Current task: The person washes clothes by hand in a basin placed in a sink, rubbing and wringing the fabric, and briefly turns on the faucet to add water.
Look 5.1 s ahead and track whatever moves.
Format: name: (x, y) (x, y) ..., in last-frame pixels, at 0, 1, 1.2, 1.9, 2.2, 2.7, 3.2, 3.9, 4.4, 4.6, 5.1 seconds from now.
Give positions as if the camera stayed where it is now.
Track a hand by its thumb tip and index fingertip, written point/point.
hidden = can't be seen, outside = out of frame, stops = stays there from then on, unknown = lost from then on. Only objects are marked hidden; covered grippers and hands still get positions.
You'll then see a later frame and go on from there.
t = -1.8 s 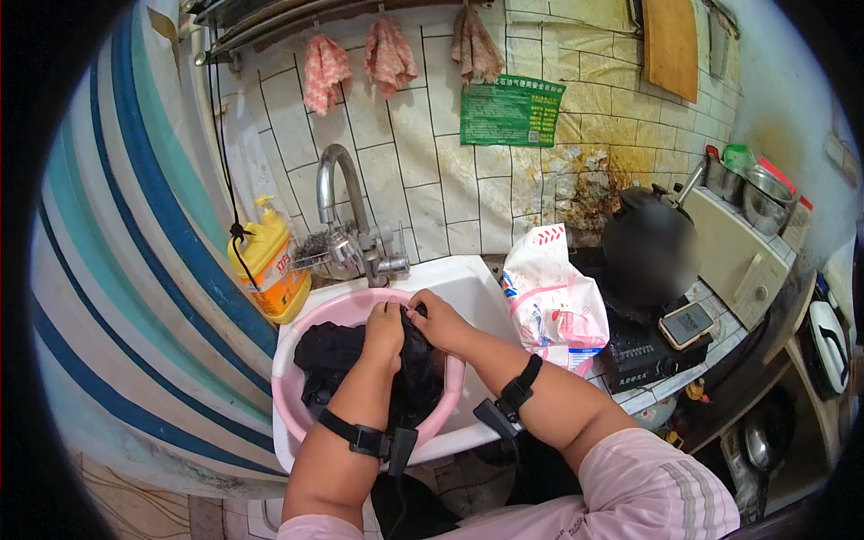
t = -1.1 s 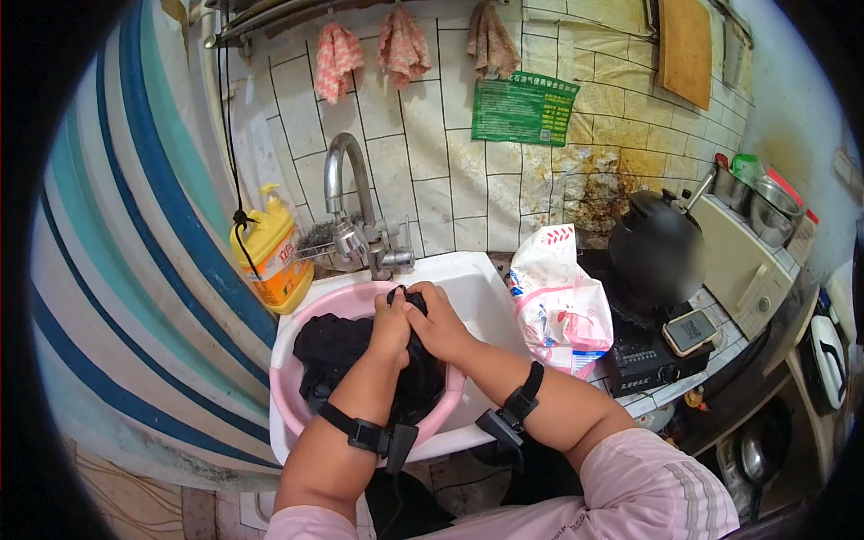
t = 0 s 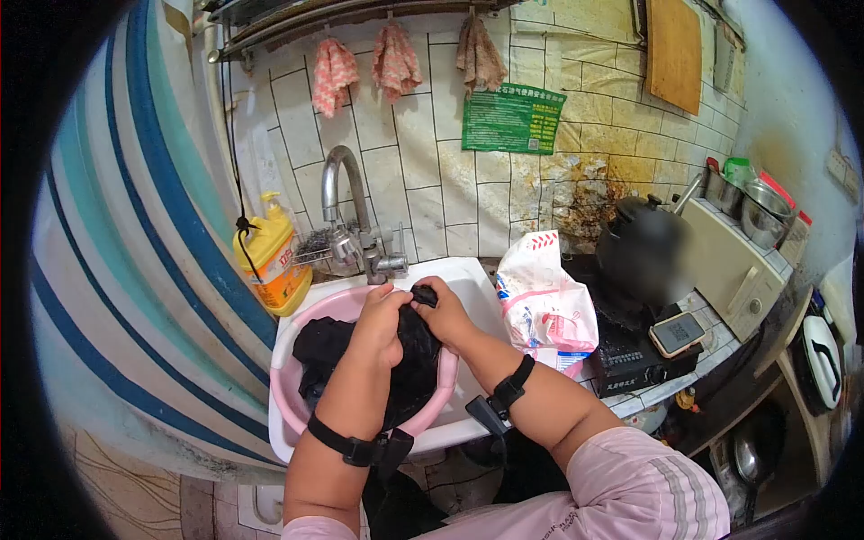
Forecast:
left hand: (403, 287)/(392, 278) (404, 290)/(420, 290) (412, 285)/(427, 287) (412, 290)/(428, 294) (410, 281)/(422, 288) (416, 288)/(436, 297) (399, 278)/(412, 288) (400, 284)/(421, 291) (410, 281)/(426, 295) (404, 285)/(421, 294) (421, 279)/(431, 284)
right hand: (414, 299)/(418, 286) (401, 301)/(419, 304) (415, 282)/(422, 293) (407, 294)/(422, 296) (423, 283)/(429, 297) (435, 274)/(437, 282) (416, 290)/(426, 295) (404, 302)/(417, 309) (425, 284)/(433, 296) (408, 301)/(420, 310) (445, 268)/(447, 290)

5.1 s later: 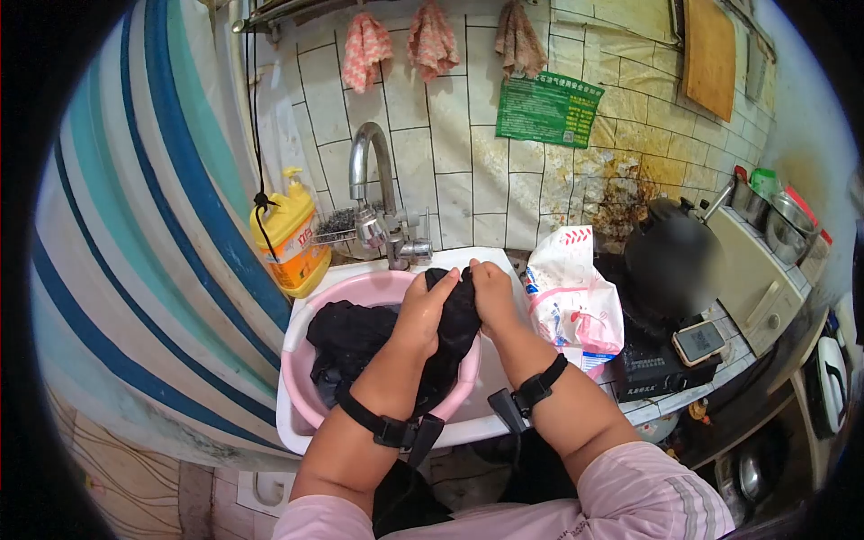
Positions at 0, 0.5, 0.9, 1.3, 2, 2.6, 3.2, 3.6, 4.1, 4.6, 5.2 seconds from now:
left hand: (450, 267)/(459, 273) (400, 264)/(408, 262) (422, 287)/(419, 266) (443, 271)/(448, 279) (444, 274)/(451, 288) (437, 269)/(450, 285) (405, 251)/(411, 272) (467, 279)/(464, 288) (436, 264)/(450, 271) (440, 277)/(454, 282) (432, 277)/(448, 283)
right hand: (473, 258)/(474, 280) (437, 286)/(442, 285) (476, 257)/(478, 265) (457, 267)/(456, 265) (455, 271)/(461, 280) (454, 268)/(458, 276) (434, 281)/(426, 281) (464, 264)/(465, 255) (438, 287)/(449, 281) (445, 277)/(458, 292) (429, 291)/(443, 296)

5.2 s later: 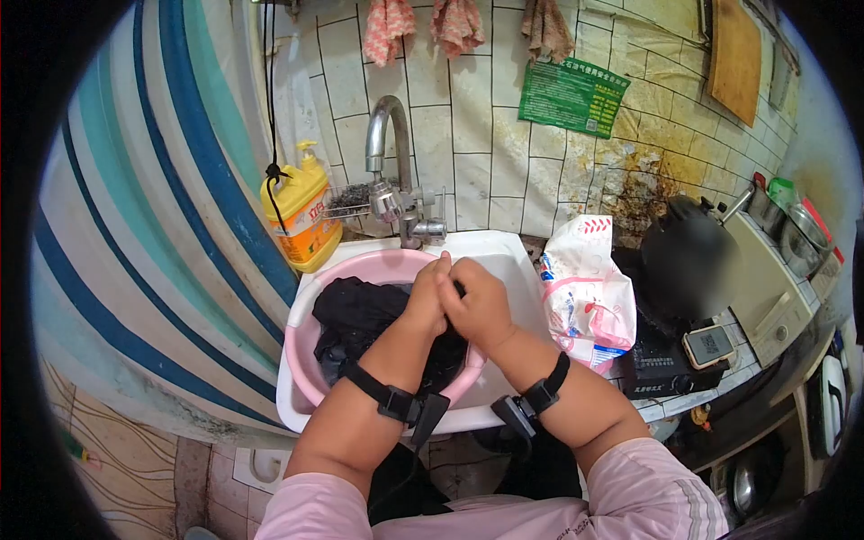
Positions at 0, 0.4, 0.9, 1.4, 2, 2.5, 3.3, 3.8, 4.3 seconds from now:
left hand: (445, 257)/(461, 265) (464, 255)/(474, 261) (462, 259)/(474, 267) (453, 257)/(460, 265) (449, 258)/(467, 266) (452, 256)/(465, 262) (453, 255)/(462, 266) (454, 257)/(463, 265) (461, 254)/(466, 263)
right hand: (443, 270)/(457, 277) (473, 250)/(478, 267) (470, 252)/(477, 267) (452, 264)/(460, 279) (447, 268)/(455, 279) (450, 265)/(458, 277) (465, 256)/(471, 270) (463, 257)/(469, 271) (472, 251)/(477, 267)

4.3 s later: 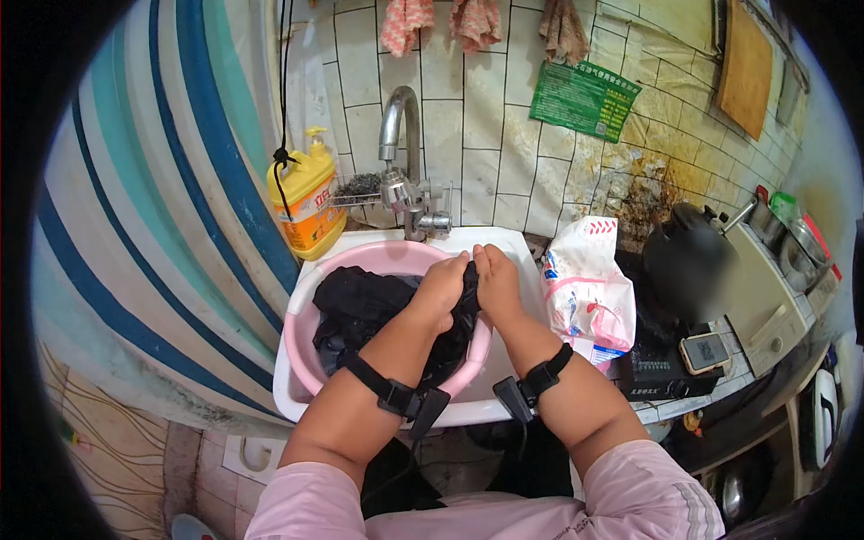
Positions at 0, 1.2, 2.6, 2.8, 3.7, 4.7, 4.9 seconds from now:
left hand: (468, 248)/(471, 258) (466, 243)/(482, 255) (475, 254)/(491, 266) (480, 254)/(496, 268) (455, 278)/(434, 262) (450, 244)/(465, 238) (455, 240)/(469, 245)
right hand: (479, 245)/(482, 262) (481, 240)/(485, 257) (483, 265)/(491, 281) (496, 257)/(500, 276) (506, 252)/(501, 262) (491, 251)/(477, 248) (474, 263)/(473, 254)

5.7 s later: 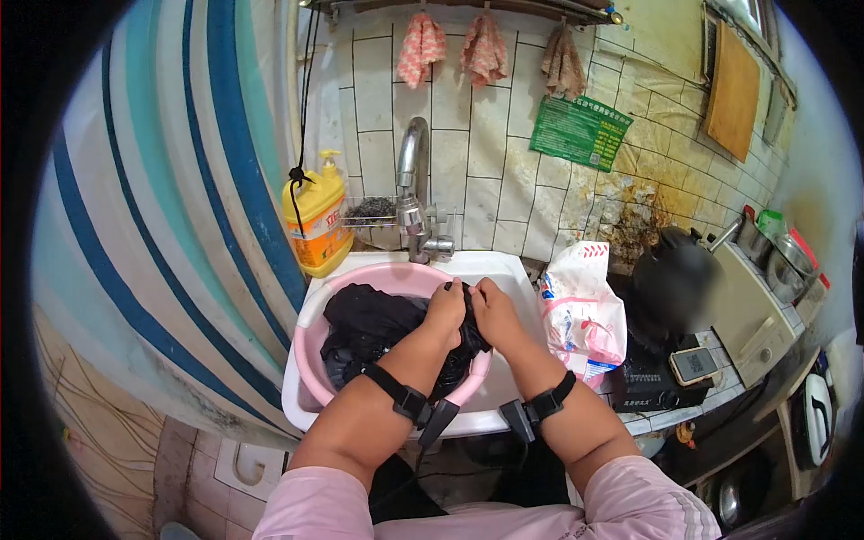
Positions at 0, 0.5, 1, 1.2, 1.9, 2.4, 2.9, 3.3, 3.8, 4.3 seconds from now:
left hand: (457, 274)/(465, 281) (472, 280)/(482, 293) (483, 282)/(490, 296) (465, 271)/(476, 283) (456, 260)/(467, 272) (430, 255)/(436, 257) (450, 252)/(448, 258) (465, 268)/(466, 276) (477, 274)/(486, 284) (478, 276)/(486, 291)
right hand: (472, 286)/(478, 291) (483, 279)/(487, 285) (489, 277)/(492, 288) (477, 284)/(482, 294) (495, 271)/(495, 277) (471, 285)/(470, 284) (478, 276)/(473, 277) (472, 290)/(480, 296) (486, 278)/(487, 294) (487, 277)/(487, 294)

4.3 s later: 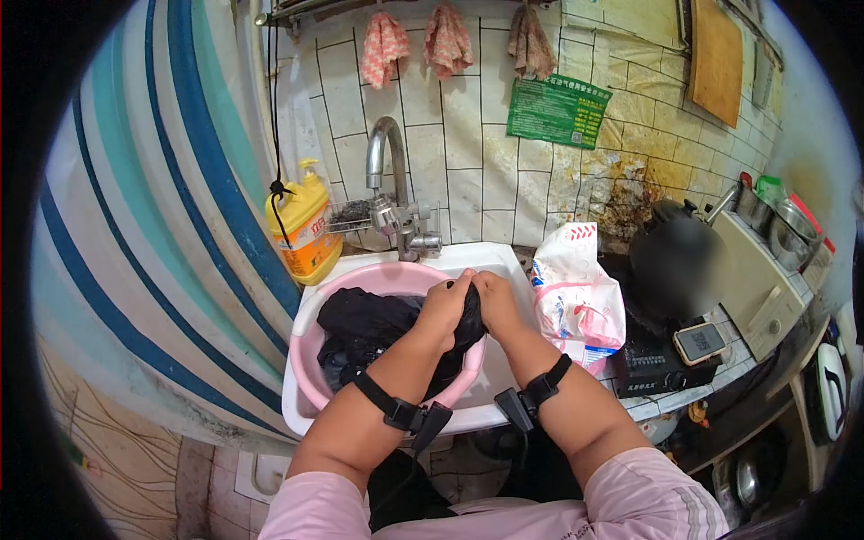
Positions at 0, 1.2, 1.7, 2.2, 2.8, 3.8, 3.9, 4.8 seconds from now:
left hand: (463, 269)/(473, 283) (458, 271)/(473, 283) (458, 266)/(469, 278) (466, 277)/(472, 290) (423, 279)/(408, 265) (429, 251)/(441, 251) (431, 254)/(444, 258) (443, 266)/(457, 275)
right hand: (473, 269)/(475, 286) (472, 272)/(476, 287) (473, 269)/(479, 284) (473, 272)/(477, 287) (493, 262)/(485, 271) (468, 266)/(461, 265) (459, 277)/(461, 269) (459, 283)/(464, 288)

